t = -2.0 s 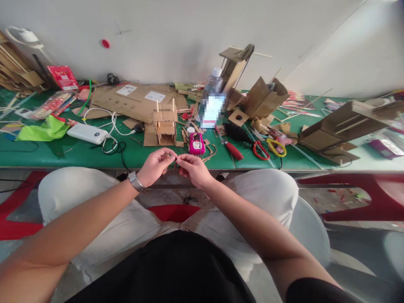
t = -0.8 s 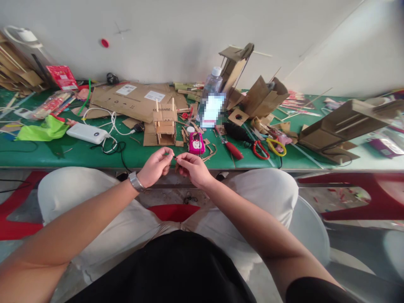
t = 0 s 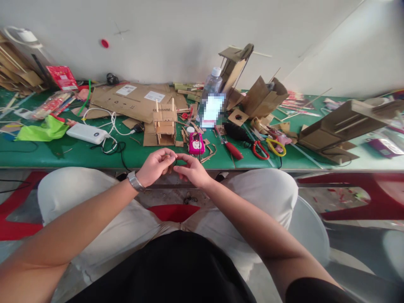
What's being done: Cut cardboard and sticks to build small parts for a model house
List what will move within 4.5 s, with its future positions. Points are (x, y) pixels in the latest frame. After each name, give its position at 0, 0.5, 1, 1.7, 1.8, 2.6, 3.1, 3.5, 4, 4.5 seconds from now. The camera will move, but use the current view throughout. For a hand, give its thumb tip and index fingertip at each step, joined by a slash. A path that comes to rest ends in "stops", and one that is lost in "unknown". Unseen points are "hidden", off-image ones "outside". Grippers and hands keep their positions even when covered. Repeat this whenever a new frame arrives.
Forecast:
small cardboard piece: (170, 167) (173, 163) hidden hidden hidden hidden (176, 159) (176, 158) (174, 159) (173, 162)
left hand: (177, 157)/(175, 158) (175, 157)/(174, 155) (171, 153)/(169, 150) (172, 158)/(169, 165) (170, 156)/(167, 164) (179, 162)/(179, 158) (180, 161)/(174, 163) (178, 159)/(173, 161) (177, 158)/(173, 158) (177, 161)/(172, 164)
right hand: (172, 168)/(171, 158) (169, 170)/(170, 162) (178, 158)/(181, 147) (184, 154)/(187, 143) (184, 154)/(187, 143) (176, 169)/(176, 154) (174, 170)/(175, 156) (176, 166)/(177, 155) (178, 162)/(179, 161) (179, 164)/(179, 165)

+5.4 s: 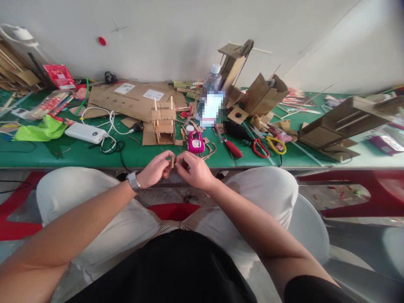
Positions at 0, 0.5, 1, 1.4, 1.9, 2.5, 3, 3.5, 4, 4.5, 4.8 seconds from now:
right hand: (178, 164)/(178, 165) (180, 162)/(182, 163) (181, 161)/(182, 162) (179, 162)/(178, 157) (177, 162)/(175, 158) (180, 158)/(179, 158) (179, 160)/(176, 156) (179, 160)/(178, 160) (181, 160)/(180, 160) (182, 159)/(181, 159) (183, 159)/(180, 153)

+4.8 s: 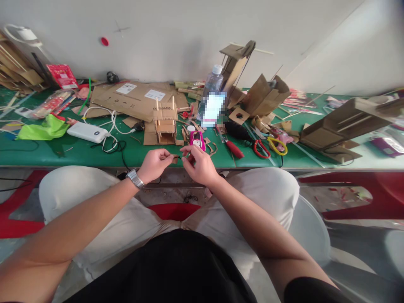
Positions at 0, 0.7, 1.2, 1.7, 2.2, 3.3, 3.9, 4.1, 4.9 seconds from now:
left hand: (175, 157)/(171, 162) (176, 158)/(172, 162) (177, 158)/(172, 162) (176, 158)/(172, 162) (175, 157)/(171, 161) (176, 157)/(172, 161) (171, 155)/(171, 152) (169, 154)/(170, 152) (178, 155)/(174, 162)

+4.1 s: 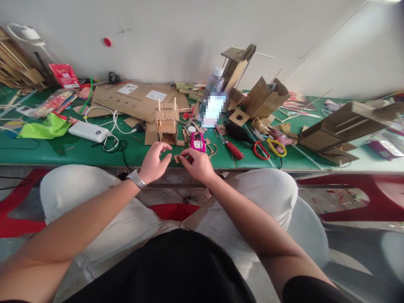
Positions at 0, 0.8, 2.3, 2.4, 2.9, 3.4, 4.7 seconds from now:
left hand: (170, 154)/(171, 152) (179, 155)/(175, 162) (176, 160)/(171, 162) (176, 160)/(172, 162) (177, 161)/(174, 163) (178, 161)/(175, 163) (177, 159)/(175, 159)

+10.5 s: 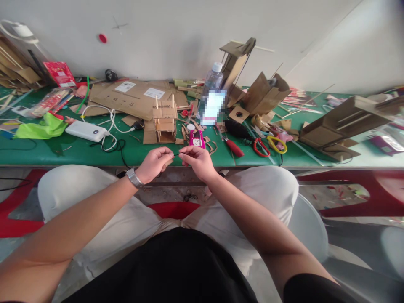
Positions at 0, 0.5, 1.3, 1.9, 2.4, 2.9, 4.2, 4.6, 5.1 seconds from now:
right hand: (178, 155)/(180, 152) (178, 155)/(181, 153) (180, 155)/(183, 154) (187, 150)/(188, 149) (187, 150)/(188, 148) (182, 154)/(180, 152) (182, 158)/(181, 159) stops

